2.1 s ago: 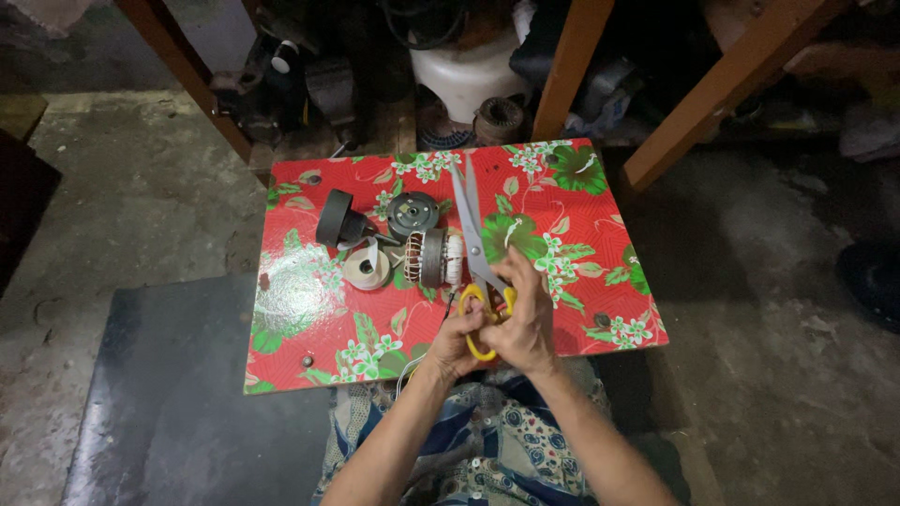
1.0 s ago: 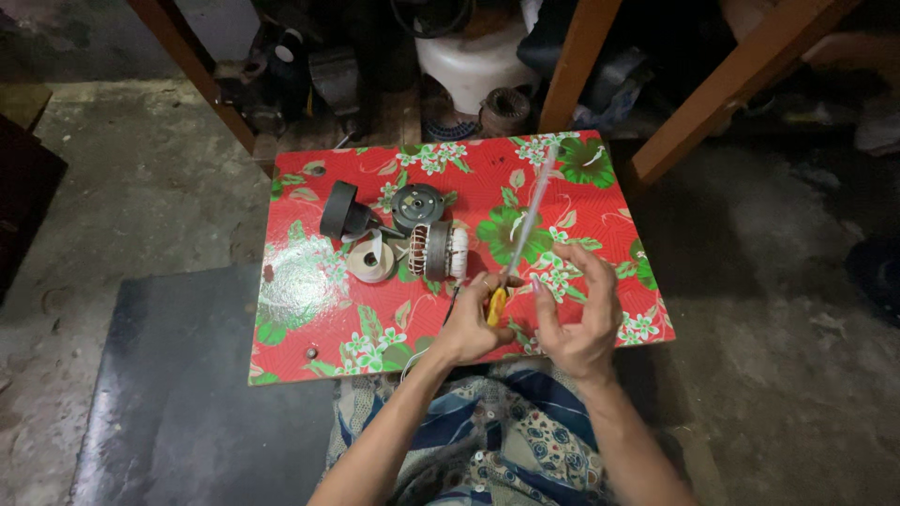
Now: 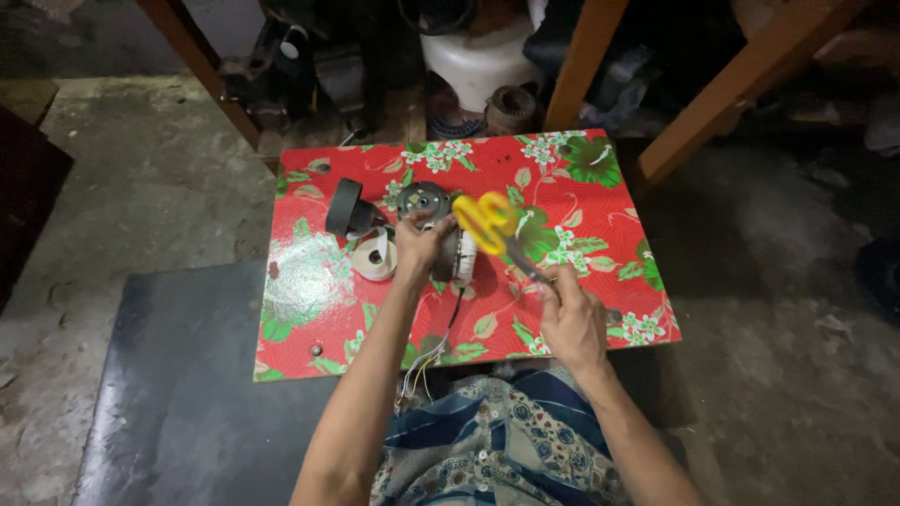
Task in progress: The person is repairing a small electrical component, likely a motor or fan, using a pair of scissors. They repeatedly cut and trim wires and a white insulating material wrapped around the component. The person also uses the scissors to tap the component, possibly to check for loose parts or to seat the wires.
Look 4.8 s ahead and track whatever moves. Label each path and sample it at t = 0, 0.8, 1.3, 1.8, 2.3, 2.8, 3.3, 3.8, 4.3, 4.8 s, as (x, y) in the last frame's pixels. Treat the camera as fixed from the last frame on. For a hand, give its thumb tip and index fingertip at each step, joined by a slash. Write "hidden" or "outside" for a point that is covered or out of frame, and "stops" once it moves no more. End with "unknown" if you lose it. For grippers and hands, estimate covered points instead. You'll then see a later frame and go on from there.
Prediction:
yellow-handled scissors: (508, 246) (510, 237) (495, 260) (513, 247) (494, 246) (494, 253) (539, 232) (558, 240) (508, 244) (502, 249)
left hand: (450, 217)/(430, 215) (434, 228)/(422, 225) (435, 225)/(428, 226) (435, 225)/(428, 227) (433, 226)/(429, 227) (436, 225)/(430, 228) (456, 258)/(421, 244) (442, 248)/(442, 247) (440, 235)/(440, 255) (440, 231)/(440, 253)
right hand: (545, 286)/(548, 273) (541, 293)/(542, 278) (525, 306)/(527, 295) (528, 301)/(530, 288) (526, 294)/(526, 280) (525, 294)/(526, 285) (546, 277)/(544, 278) (554, 272)/(550, 270) (536, 298)/(537, 289) (534, 291)/(534, 276)

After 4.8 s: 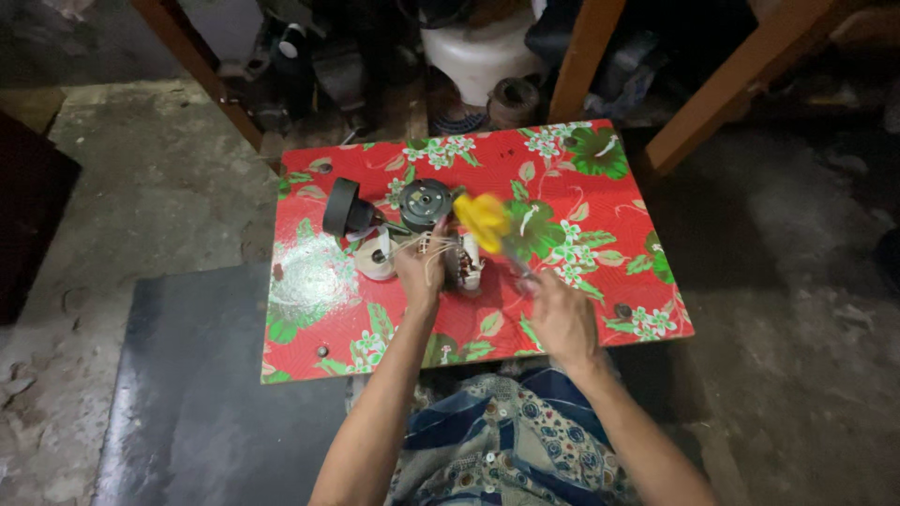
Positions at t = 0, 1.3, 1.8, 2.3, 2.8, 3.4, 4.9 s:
yellow-handled scissors: (502, 242) (501, 236) (536, 223) (511, 242) (493, 253) (528, 235) (494, 230)
motor stator with white wrapping and wires: (454, 261) (448, 251) (448, 248) (449, 246) (450, 250) (446, 240) (447, 253)
right hand: (535, 283)/(536, 268) (534, 282)/(537, 273) (540, 279)/(545, 275) (525, 294)/(529, 279) (514, 300)/(521, 282) (527, 293)/(531, 287) (511, 273)/(516, 263)

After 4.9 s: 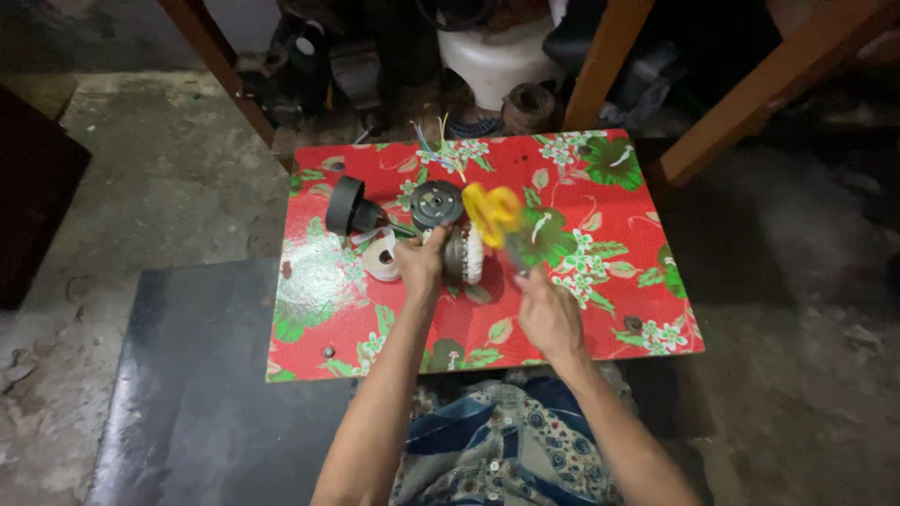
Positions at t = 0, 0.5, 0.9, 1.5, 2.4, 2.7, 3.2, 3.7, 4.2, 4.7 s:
yellow-handled scissors: (506, 233) (522, 217) (527, 228) (543, 242) (531, 225) (501, 230) (519, 221) (561, 233) (561, 218) (519, 229)
left hand: (439, 220)/(439, 239) (440, 218)/(438, 241) (440, 219)/(435, 239) (455, 251)/(448, 256) (448, 223)/(449, 242) (448, 228)/(453, 241) (448, 230)/(452, 242) (449, 230)/(452, 248) (442, 238)/(448, 235) (445, 243)/(451, 245)
right hand: (522, 278)/(527, 268) (529, 272)/(531, 267) (531, 283)/(537, 279) (538, 285)/(543, 286) (536, 289)/(543, 284) (528, 289)/(534, 279) (531, 284)/(541, 265) (533, 283)/(544, 278) (559, 264)/(550, 280) (532, 280)/(539, 277)

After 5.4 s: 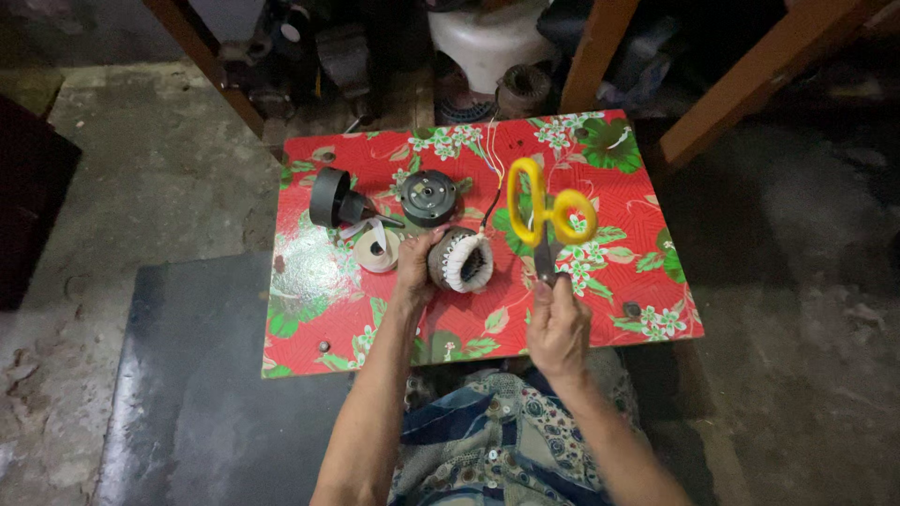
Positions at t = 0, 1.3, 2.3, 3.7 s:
yellow-handled scissors: (544, 233) (512, 193) (501, 219) (571, 241)
motor stator with white wrapping and wires: (458, 260) (457, 264) (463, 263) (449, 244)
left hand: (438, 234)/(447, 232) (438, 243)/(452, 234) (448, 231)/(447, 235) (424, 217)/(436, 215)
right hand: (534, 292)/(541, 296) (482, 266)/(496, 248) (544, 239)/(539, 232) (551, 287)/(542, 296)

